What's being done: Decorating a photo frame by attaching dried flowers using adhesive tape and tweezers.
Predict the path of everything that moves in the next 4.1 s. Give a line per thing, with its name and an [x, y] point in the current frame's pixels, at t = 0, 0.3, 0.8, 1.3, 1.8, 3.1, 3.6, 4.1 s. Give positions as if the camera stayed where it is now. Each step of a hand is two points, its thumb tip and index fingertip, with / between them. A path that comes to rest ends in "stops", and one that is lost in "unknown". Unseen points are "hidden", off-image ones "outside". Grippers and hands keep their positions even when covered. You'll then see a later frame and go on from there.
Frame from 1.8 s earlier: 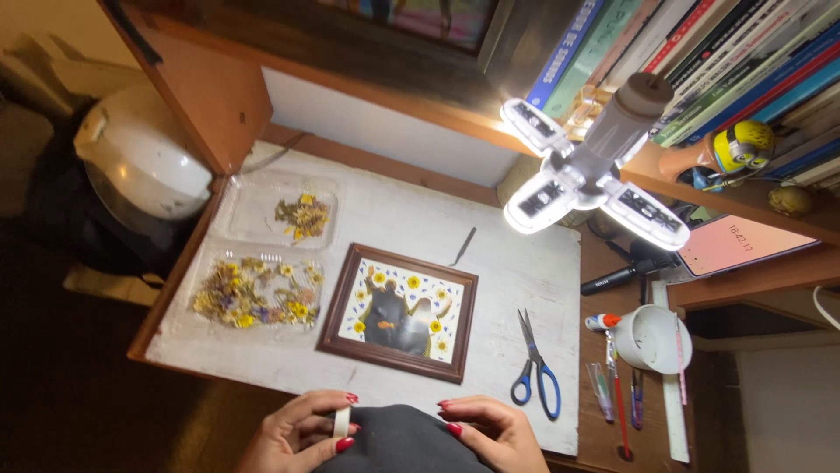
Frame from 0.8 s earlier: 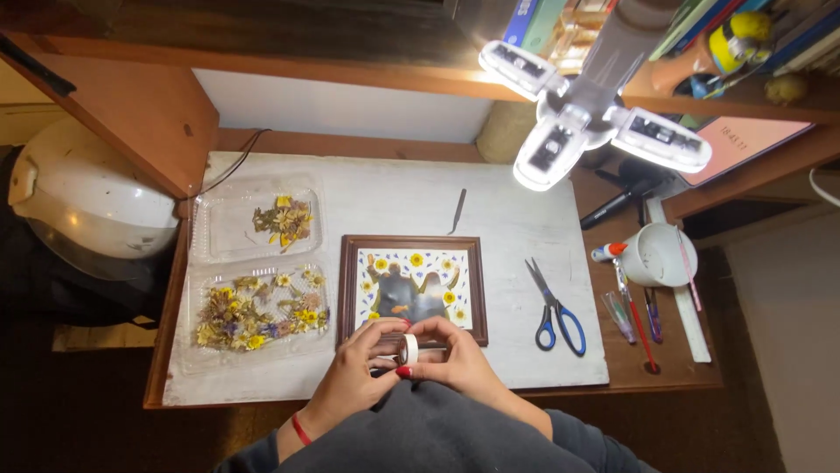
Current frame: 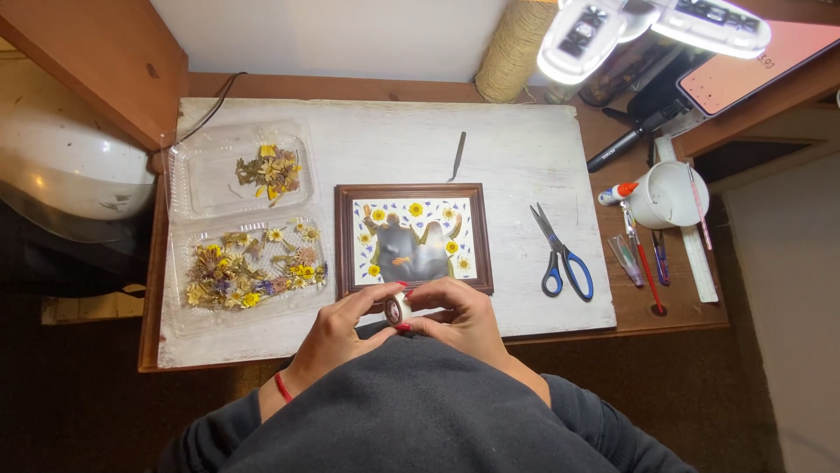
white tape roll: [398, 309] [391, 311] [386, 316] [387, 310] [380, 287] [383, 293] [389, 300] [388, 307]
left hand: [401, 333]/[401, 285] [396, 335]/[396, 286] [393, 333]/[397, 296] [396, 328]/[398, 293] [384, 308]/[381, 272] [387, 315]/[379, 251] [386, 322]/[394, 270] [391, 324]/[397, 294]
right hand: [405, 321]/[408, 301] [410, 320]/[406, 306] [402, 310]/[405, 304] [410, 299]/[415, 286] [488, 151]/[491, 149] [428, 290]/[423, 277] [409, 311]/[410, 302] [411, 304]/[409, 298]

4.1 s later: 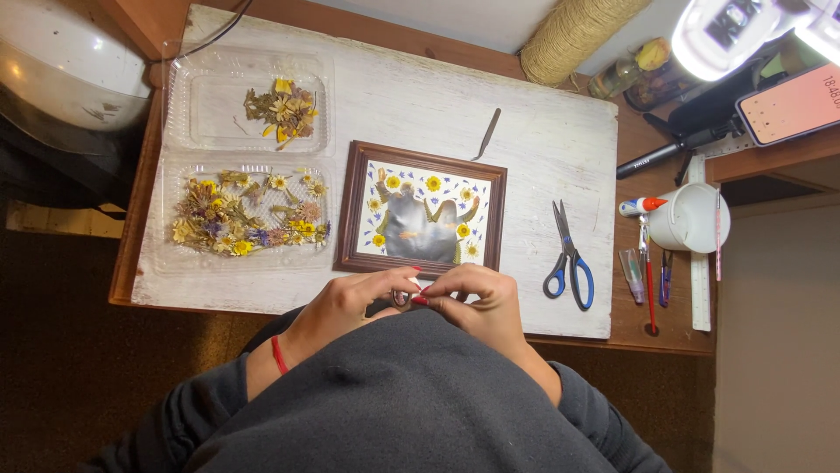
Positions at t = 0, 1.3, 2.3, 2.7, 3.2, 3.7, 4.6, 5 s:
white tape roll: [404, 297] [406, 285] [406, 286] [410, 291] [408, 292] [407, 293] [421, 286] [446, 267]
blue and black scissors: [568, 247] [571, 253] [480, 287] [473, 286] [472, 285] [472, 286] [488, 298] [539, 255]
left hand: [405, 316]/[416, 286] [402, 303]/[412, 270] [399, 303]/[411, 267] [404, 310]/[414, 274] [404, 311]/[413, 275] [402, 311]/[414, 277] [411, 307]/[433, 270] [437, 288]/[464, 214]
right hand: [428, 298]/[428, 292] [564, 284]/[597, 269] [522, 316]/[503, 277] [513, 315]/[493, 274] [511, 316]/[489, 275] [512, 318]/[493, 277] [530, 334]/[486, 283] [535, 307]/[532, 253]

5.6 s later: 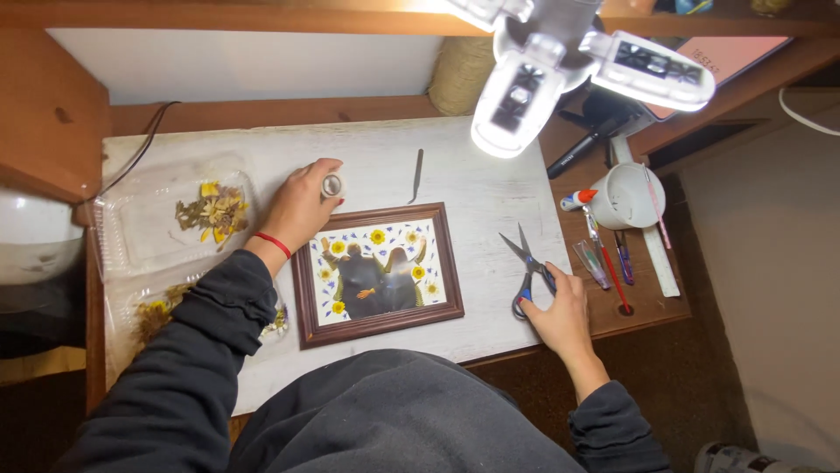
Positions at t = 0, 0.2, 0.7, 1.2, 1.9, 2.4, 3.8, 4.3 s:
blue and black scissors: [532, 264] [532, 265] [536, 282] stops
left hand: [339, 197]/[337, 165] [336, 195]/[337, 163] [383, 293]/[398, 260] [371, 368]/[377, 316] [384, 386]/[387, 332] [381, 385]/[386, 329] [288, 343]/[385, 348] [297, 350]/[386, 350]
right hand: [524, 302]/[551, 265] [526, 303]/[546, 268] [443, 278]/[428, 275] [407, 317]/[392, 317] [411, 323]/[392, 321] [411, 323]/[391, 323] [398, 354]/[409, 335] [397, 363]/[395, 349]

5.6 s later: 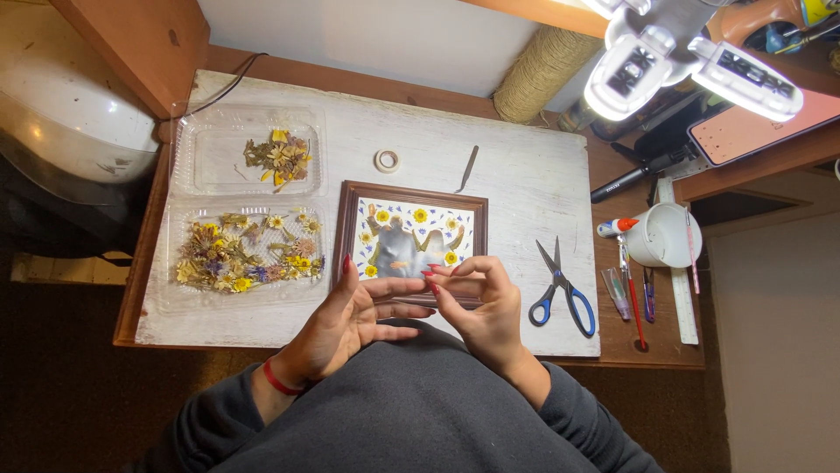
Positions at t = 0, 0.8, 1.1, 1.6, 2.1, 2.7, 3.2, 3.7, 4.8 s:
dark metal tweezers: [469, 168] [469, 168] [469, 168] [469, 168] [469, 168] [467, 165] [465, 150] [441, 194] [452, 147]
left hand: [344, 260]/[423, 286] [359, 270]/[426, 285] [357, 267]/[422, 281] [361, 266]/[420, 277] [352, 257]/[405, 261] [342, 254]/[380, 243] [327, 241]/[369, 235] stops
right hand: [437, 289]/[454, 274] [433, 288]/[456, 268] [445, 280]/[469, 258] [486, 254]/[504, 238] [525, 252]/[516, 244] [460, 168]/[474, 179] [471, 162]/[470, 163] [438, 207]/[441, 202] [451, 163]/[457, 158]

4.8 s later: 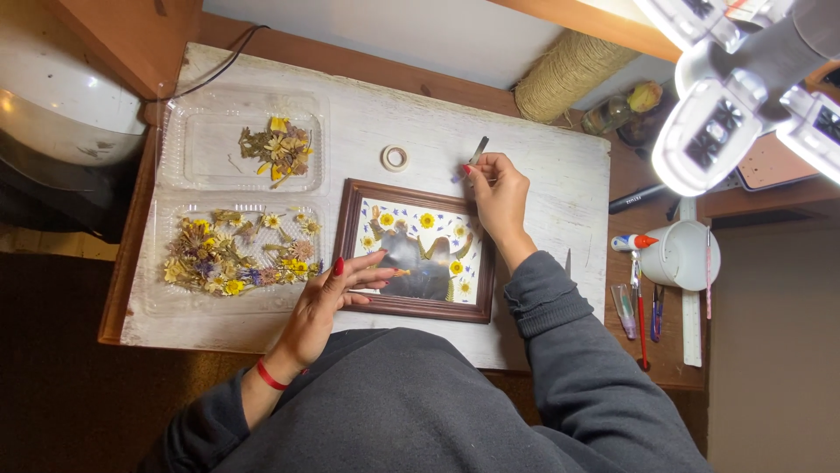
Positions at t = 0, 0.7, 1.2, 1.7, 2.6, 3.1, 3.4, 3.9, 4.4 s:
dark metal tweezers: [474, 156] [455, 228] [450, 242] [456, 247] [470, 248] [465, 250] stops
left hand: [334, 264]/[380, 253] [321, 256]/[386, 247] [327, 265]/[395, 255] [334, 266]/[396, 259] [378, 275]/[390, 253] [403, 278]/[417, 246] [408, 270]/[423, 238] [403, 266]/[427, 235] [405, 265]/[430, 235]
right hand: [469, 169]/[476, 164] [444, 236]/[445, 235] [438, 245]/[434, 238] [436, 250]/[437, 243] [459, 247]/[464, 247] [449, 246]/[455, 250] stops

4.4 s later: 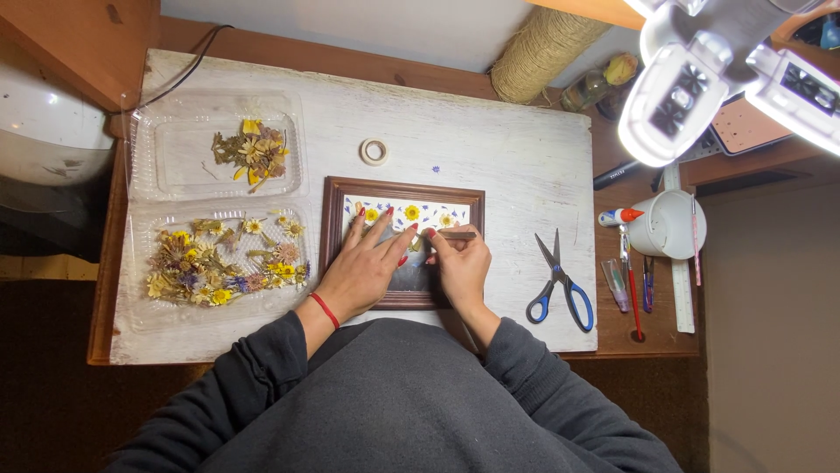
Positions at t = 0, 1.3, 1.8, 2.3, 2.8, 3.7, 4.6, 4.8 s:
dark metal tweezers: [446, 235] [455, 228] [479, 149] [462, 148] [451, 205] [448, 208] [450, 206] [461, 208]
small purple petal: [436, 168] [436, 168] [436, 168] [425, 169] [415, 226] [418, 228] [415, 227] hidden
left hand: [391, 256]/[413, 224] [395, 255]/[401, 220] [379, 244]/[381, 206] [366, 243]/[361, 207] [382, 254]/[389, 223] [401, 268]/[410, 231] [408, 273]/[414, 234] [404, 268]/[409, 226]
right hand: [432, 232]/[439, 237] [443, 228]/[450, 228] [468, 157]/[471, 158] [453, 157]/[454, 154] [442, 213]/[444, 212] [438, 217]/[439, 216] [442, 214]/[443, 211] [451, 211]/[446, 210]

